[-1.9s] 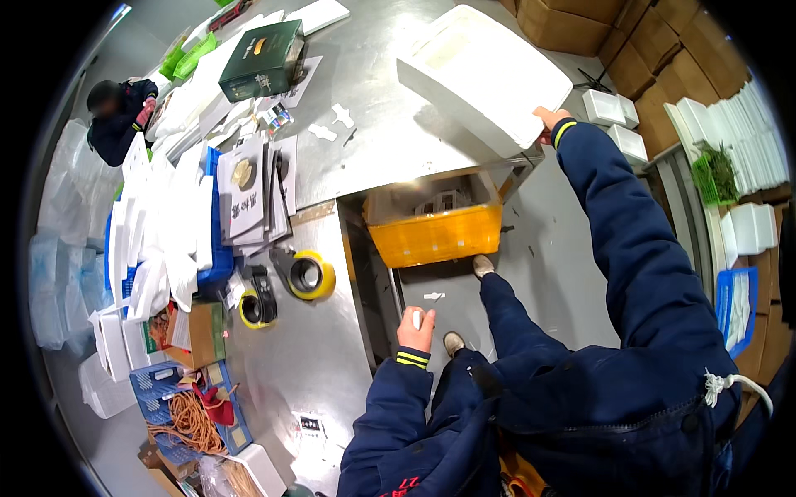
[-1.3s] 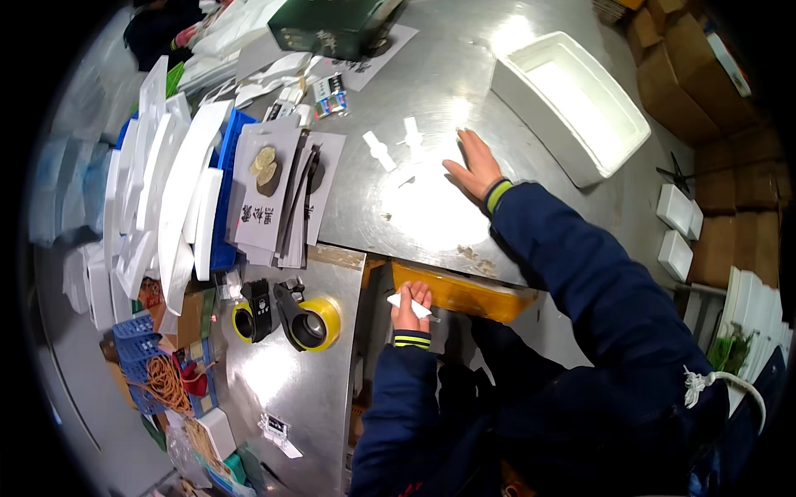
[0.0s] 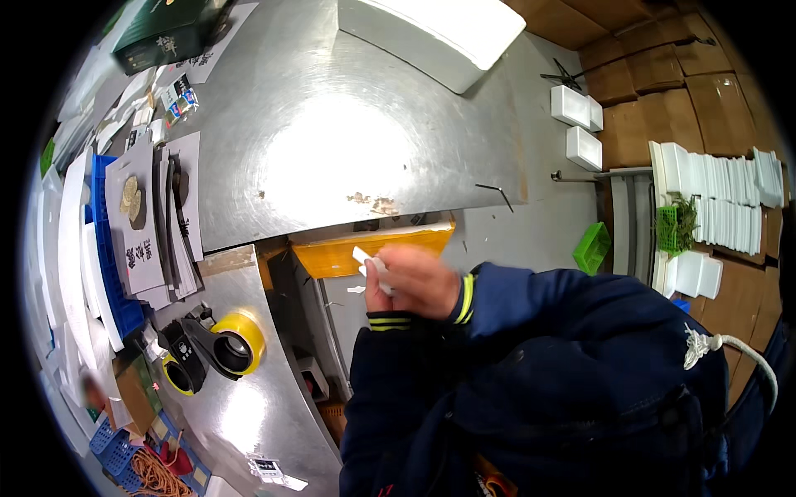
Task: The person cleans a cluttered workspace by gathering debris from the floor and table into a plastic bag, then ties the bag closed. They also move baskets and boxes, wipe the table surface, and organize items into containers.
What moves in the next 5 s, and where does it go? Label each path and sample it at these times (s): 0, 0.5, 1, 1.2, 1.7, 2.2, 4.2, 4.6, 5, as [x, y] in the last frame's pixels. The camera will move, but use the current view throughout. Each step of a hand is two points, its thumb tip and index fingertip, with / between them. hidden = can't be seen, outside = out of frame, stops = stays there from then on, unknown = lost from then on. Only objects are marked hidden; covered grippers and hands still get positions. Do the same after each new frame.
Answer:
bunch of white paper scraps: [377, 276] [375, 329] [374, 428] [410, 472] outside outside outside outside outside
thin bent black strip: [499, 190] [443, 327] [380, 451] [410, 483] hidden hidden hidden hidden hidden
left hand: [366, 265]/[383, 255] [366, 317]/[376, 316] [363, 427]/[367, 420] [393, 478]/[393, 469] outside outside outside outside outside
right hand: [399, 281]/[386, 262] [483, 197]/[480, 194] [381, 442]/[379, 440] [410, 485]/[408, 490] outside outside outside outside outside

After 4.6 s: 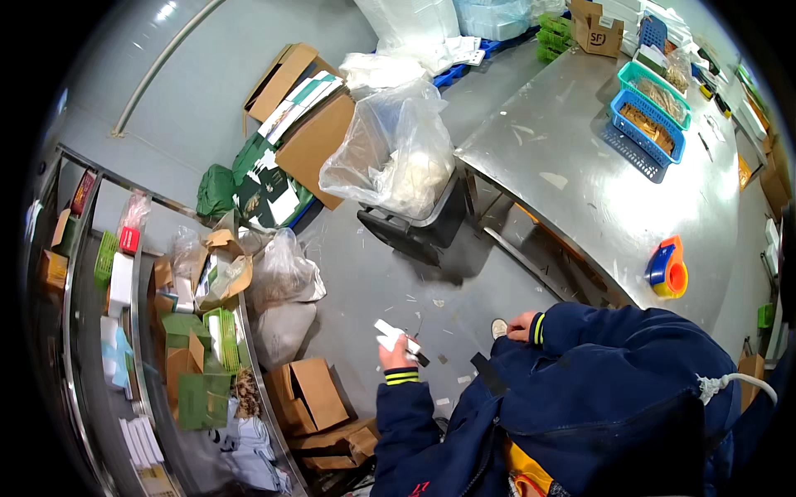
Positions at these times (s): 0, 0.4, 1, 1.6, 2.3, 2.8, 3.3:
bunch of white paper scraps: [397, 339] [297, 156] hidden hidden hidden hidden hidden
left hand: [402, 338]/[393, 331] [316, 149]/[292, 150] [458, 145]/[459, 145] [624, 353]/[636, 346] [726, 393]/[731, 388] [740, 389]/[740, 390] unknown
right hand: [512, 338]/[511, 336] [524, 290]/[523, 292] [546, 309]/[548, 320] [615, 458]/[618, 446] [697, 456]/[687, 458] unknown

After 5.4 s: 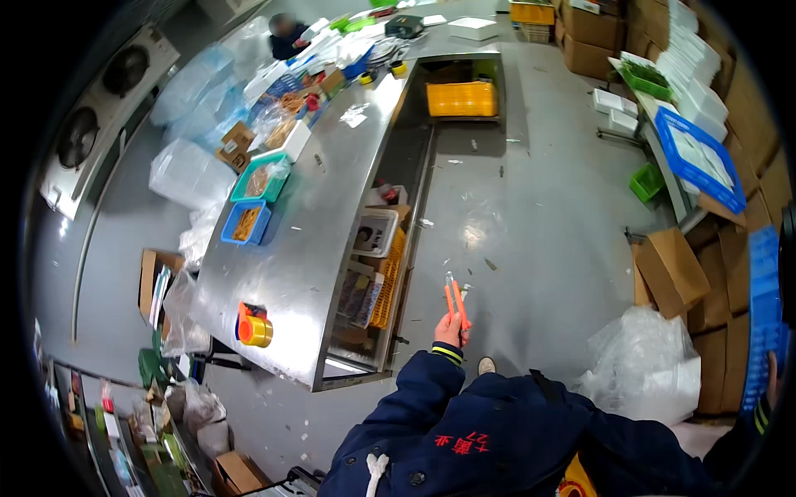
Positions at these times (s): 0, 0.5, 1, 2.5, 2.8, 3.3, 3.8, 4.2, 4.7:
large blue plastic crate: hidden [488, 184] [433, 138] outside outside hidden hidden hidden hidden
orange utility knives: [455, 302] [344, 294] [321, 282] hidden hidden hidden hidden hidden hidden
left hand: [455, 314]/[461, 315] [343, 289]/[344, 289] [309, 272]/[315, 274] outside outside outside unknown

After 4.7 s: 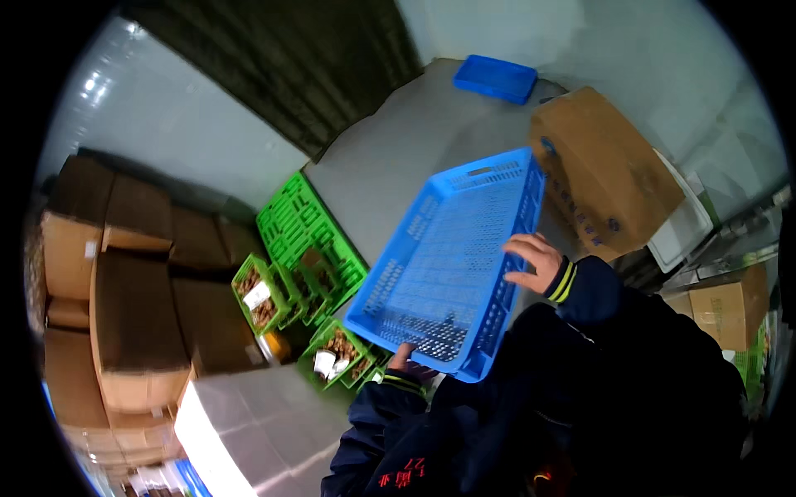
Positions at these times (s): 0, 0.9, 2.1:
large blue plastic crate: [448, 263] [426, 93] [508, 84]
left hand: [410, 346]/[426, 339] [384, 107]/[382, 109] [452, 88]/[451, 89]
right hand: [514, 280]/[512, 250] [470, 116]/[470, 123] [508, 98]/[506, 101]

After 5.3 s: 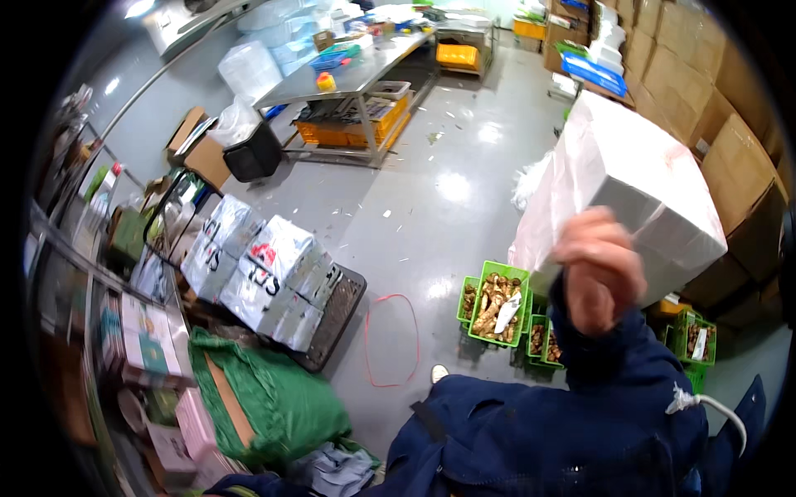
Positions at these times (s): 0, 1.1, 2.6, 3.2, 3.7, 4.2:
red plastic strap: [392, 339] hidden [454, 149] [443, 172] [425, 101] [353, 129]
left hand: outside [412, 113]/[413, 114] [435, 123]/[433, 123] [428, 138]/[425, 140] [434, 100]/[432, 102] [334, 121]/[338, 124]
right hand: [580, 287]/[577, 263] [457, 113]/[458, 116] [466, 141]/[466, 142] [441, 160]/[441, 162] [428, 93]/[426, 93] [370, 113]/[365, 116]

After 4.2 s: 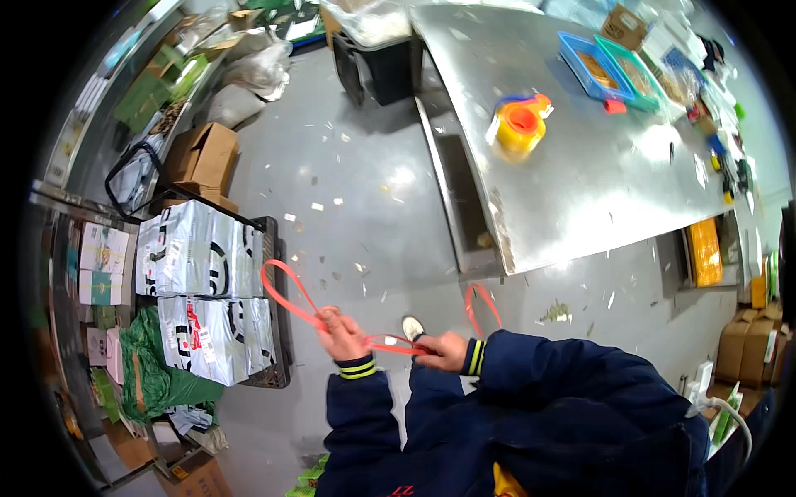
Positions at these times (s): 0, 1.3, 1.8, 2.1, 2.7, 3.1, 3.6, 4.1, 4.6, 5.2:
red plastic strap: [367, 335] [325, 217] [370, 190] [352, 166] [318, 59] [363, 21] [346, 2] outside [401, 27] [391, 31]
crumpled yellowish tape wad: [493, 233] [493, 233] [470, 222] [359, 174] [325, 68] [354, 30] hidden hidden hidden [366, 29]
left hand: [326, 314]/[337, 318] [329, 225]/[329, 228] [370, 194]/[372, 202] [360, 171]/[360, 174] [319, 61]/[326, 70] [350, 30]/[353, 29] [339, 12]/[340, 12] outside [377, 26]/[380, 22] [357, 37]/[359, 37]
right hand: [416, 365]/[412, 346] [487, 253]/[505, 249] [471, 215]/[474, 219] [363, 168]/[361, 170] [334, 54]/[332, 62] [360, 18]/[356, 22] [337, 4]/[336, 1] outside outside [378, 28]/[378, 29]

